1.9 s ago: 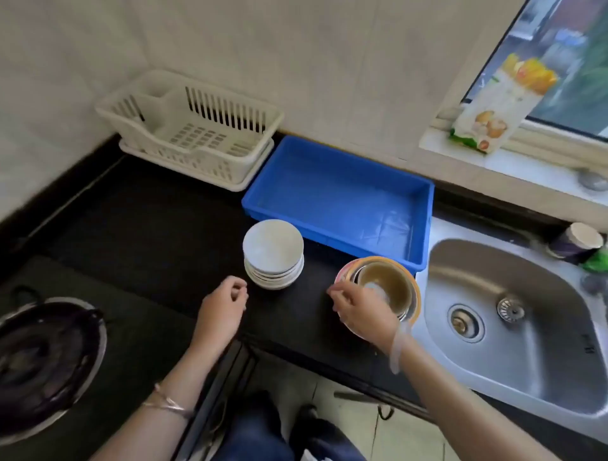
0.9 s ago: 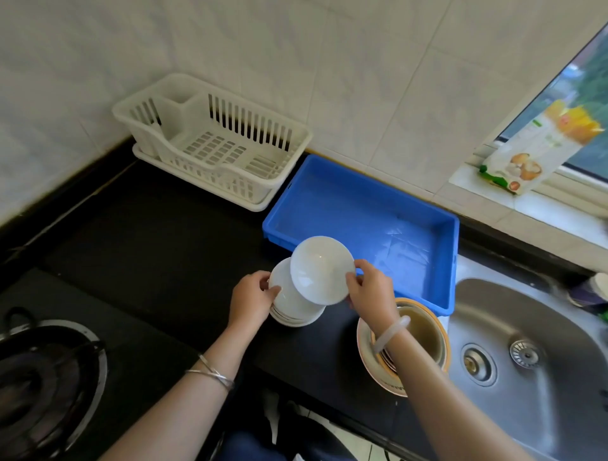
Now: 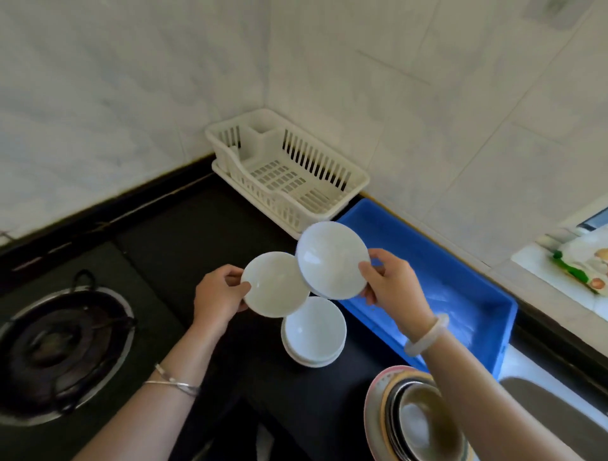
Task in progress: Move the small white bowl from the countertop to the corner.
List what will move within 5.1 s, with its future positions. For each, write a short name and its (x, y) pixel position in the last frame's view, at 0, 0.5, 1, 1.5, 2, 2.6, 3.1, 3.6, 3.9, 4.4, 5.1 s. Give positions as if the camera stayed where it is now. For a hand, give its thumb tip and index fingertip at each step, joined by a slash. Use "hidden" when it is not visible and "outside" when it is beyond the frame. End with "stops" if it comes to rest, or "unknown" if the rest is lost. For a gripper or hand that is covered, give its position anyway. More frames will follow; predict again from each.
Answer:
small white bowl: (333, 259) (230, 213) (214, 209) (210, 211) (207, 200) (200, 182) stops
small white bowl: (275, 284) (175, 239) (165, 225) (160, 225) (160, 217) (158, 200) stops
small white bowl: (314, 328) (314, 328) (314, 328) (314, 328) (314, 328) (314, 328) (314, 328) (314, 328) (314, 328) (316, 329) (341, 320)
left hand: (248, 281)/(248, 272) (152, 246)/(145, 239) (146, 235)/(139, 230) (144, 237)/(137, 233) (150, 232)/(144, 230) (152, 214)/(146, 215) (152, 214)/(145, 214) (208, 245)/(211, 241) (282, 301)/(283, 292) (289, 317)/(288, 304) (290, 317)/(288, 305)
right hand: (364, 264)/(354, 258) (252, 218)/(249, 215) (234, 214)/(233, 211) (226, 213)/(232, 210) (222, 208)/(225, 205) (212, 190)/(214, 190) (212, 184)/(218, 189) (256, 211)/(249, 216) (326, 287)/(325, 290) (343, 321)/(346, 321) (371, 317)/(368, 310)

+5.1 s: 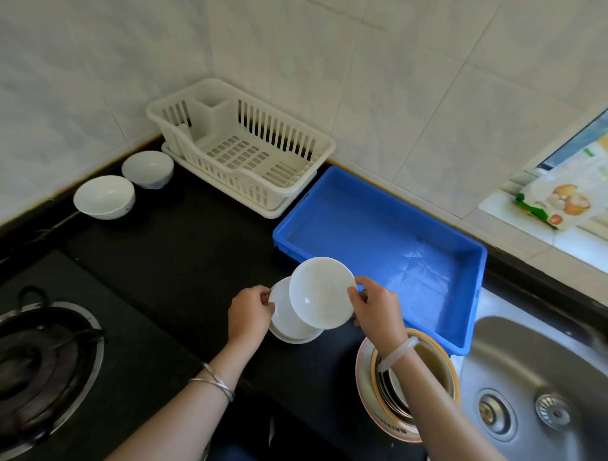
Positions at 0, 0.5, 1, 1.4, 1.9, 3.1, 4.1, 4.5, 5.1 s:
small white bowl: (322, 293) (322, 272) (233, 215) (193, 202) (191, 206) (179, 191) stops
small white bowl: (287, 310) (277, 287) (174, 247) (130, 229) (136, 230) (140, 225) stops
left hand: (270, 298)/(267, 286) (255, 280)/(256, 270) (145, 256)/(141, 249) (106, 244)/(100, 239) (115, 244)/(107, 239) (126, 243)/(120, 244) (204, 269)/(207, 262) (266, 306)/(262, 294) (269, 314)/(263, 295)
right hand: (352, 284)/(348, 279) (354, 268)/(346, 268) (263, 213)/(258, 210) (220, 204)/(220, 204) (217, 207)/(216, 206) (199, 200)/(201, 197) (252, 230)/(249, 237) (314, 297)/(321, 287) (334, 297)/(330, 293)

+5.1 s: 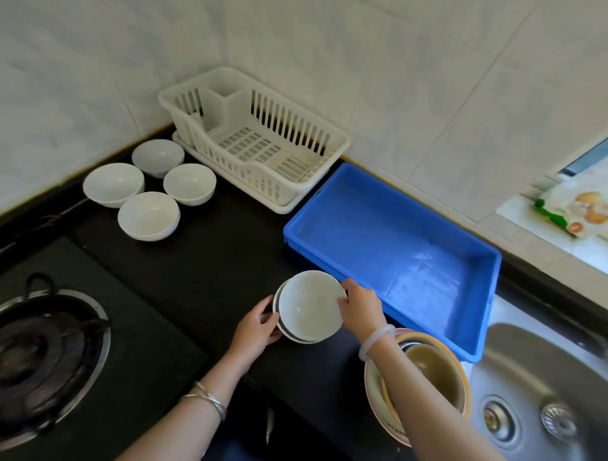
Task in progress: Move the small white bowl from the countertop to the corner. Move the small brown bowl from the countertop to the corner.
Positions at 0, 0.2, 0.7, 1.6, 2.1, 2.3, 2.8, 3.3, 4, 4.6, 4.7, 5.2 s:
small white bowl: (312, 305) (324, 294) (293, 249) (242, 222) (238, 222) (233, 216) (230, 211) stops
white bowl with blue pattern: (287, 328) (294, 319) (240, 275) (181, 254) (182, 253) stops
small brown bowl: (434, 375) (434, 375) hidden hidden hidden hidden hidden hidden (430, 384) (437, 385) (441, 387) (477, 382)
left hand: (279, 311)/(272, 292) (279, 310)/(277, 296) (212, 283)/(208, 270) (157, 274)/(148, 267) (158, 276)/(159, 274) (161, 274)/(160, 274) (162, 271)/(160, 271) (185, 279)/(172, 277) (398, 354)/(395, 343) (405, 361)/(404, 353) (400, 355)/(403, 352) (402, 356)/(404, 352)
right hand: (346, 297)/(341, 293) (358, 292)/(350, 287) (316, 249)/(314, 244) (258, 231)/(259, 226) (256, 231)/(258, 226) (251, 227)/(253, 222) (250, 221)/(254, 219) (258, 223)/(256, 224) (441, 364)/(446, 358) (466, 376)/(473, 380) (472, 380)/(474, 380) (497, 383)/(494, 382)

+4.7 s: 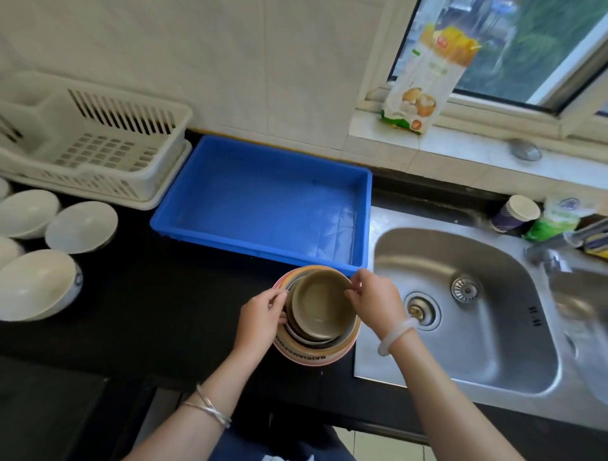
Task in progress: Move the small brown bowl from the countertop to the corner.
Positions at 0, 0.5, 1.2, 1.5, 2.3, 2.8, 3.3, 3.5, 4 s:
small brown bowl: (323, 304) (341, 286) (211, 253) (144, 255) (127, 252) stops
small brown bowl: hidden (307, 311) (168, 297) (108, 311) (101, 307) stops
left hand: (283, 293)/(289, 290) (287, 293)/(289, 289) (137, 307)/(134, 301) (75, 330)/(77, 324) (74, 330)/(69, 324) (69, 327)/(66, 321) (102, 299)/(98, 284) (195, 290)/(197, 277) (288, 303)/(288, 280)
right hand: (350, 287)/(354, 286) (364, 279)/(361, 280) (247, 246)/(239, 248) (184, 248)/(174, 253) (161, 248)/(155, 249) (158, 248)/(163, 246) (194, 248)/(187, 253) (268, 262)/(264, 265) (339, 299)/(346, 299)

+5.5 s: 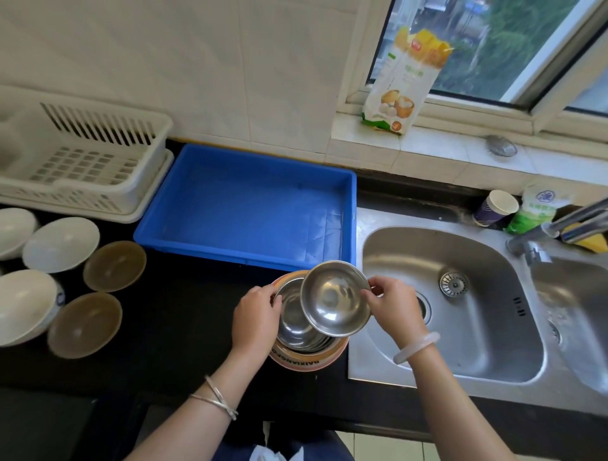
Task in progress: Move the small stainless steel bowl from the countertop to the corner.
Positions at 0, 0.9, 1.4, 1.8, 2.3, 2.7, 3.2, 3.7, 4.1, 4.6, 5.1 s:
small stainless steel bowl: (335, 298) (192, 277) (180, 282) (175, 278) stops
small stainless steel bowl: (297, 317) (170, 336) (165, 340) (165, 341) (155, 340) (154, 339) (146, 341) stops
small stainless steel bowl: hidden (291, 309) (291, 309) (291, 309) (291, 309) (291, 309) (291, 309) (291, 309) (314, 313) (332, 306) (343, 292)
stainless steel bowl: hidden hidden hidden hidden hidden hidden hidden hidden (286, 328) (297, 321) (297, 314)
left hand: (279, 291)/(280, 293) (131, 348)/(133, 347) (123, 356)/(126, 355) (125, 360)/(123, 356) (115, 357)/(111, 358) (110, 361)/(109, 357) (173, 320)/(175, 310) (277, 315)/(273, 296) (276, 313)/(273, 294) (277, 314)/(274, 295) (277, 292)/(277, 287)
right hand: (364, 289)/(362, 294) (224, 267)/(221, 274) (210, 277)/(208, 283) (204, 271)/(206, 270) (200, 273)/(204, 270) (200, 271)/(204, 272) (300, 284)/(305, 280) (328, 313)/(341, 298) (346, 304)/(345, 308) (363, 304)/(357, 306) (373, 293)/(362, 295)

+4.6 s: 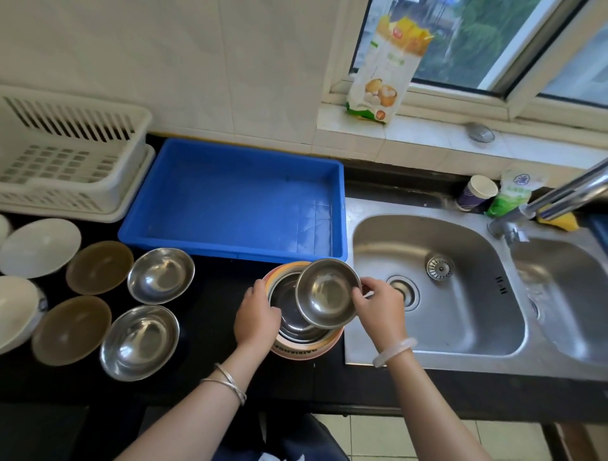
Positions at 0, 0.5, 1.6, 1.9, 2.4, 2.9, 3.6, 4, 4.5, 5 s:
small stainless steel bowl: (329, 293) (339, 278) (212, 284) (214, 287) (219, 287) stops
stainless steel bowl: (293, 311) (294, 304) (206, 360) (207, 357) (206, 359) (203, 360) (203, 358) (203, 357) (198, 356) (198, 356)
left hand: (273, 305)/(268, 287) (272, 283)/(272, 279) (180, 369)/(173, 366) (185, 369)/(178, 369) (187, 373)/(179, 372) (182, 371)/(176, 373) (181, 369)/(178, 367) (178, 368)/(174, 364) (187, 324)/(190, 316) (271, 297)/(267, 284)
right hand: (357, 290)/(351, 292) (367, 278)/(356, 281) (245, 271)/(241, 275) (251, 270)/(247, 276) (253, 270)/(251, 275) (255, 268)/(251, 272) (256, 267)/(254, 274) (253, 266)/(254, 276) (286, 257)/(282, 264) (337, 299)/(337, 289)

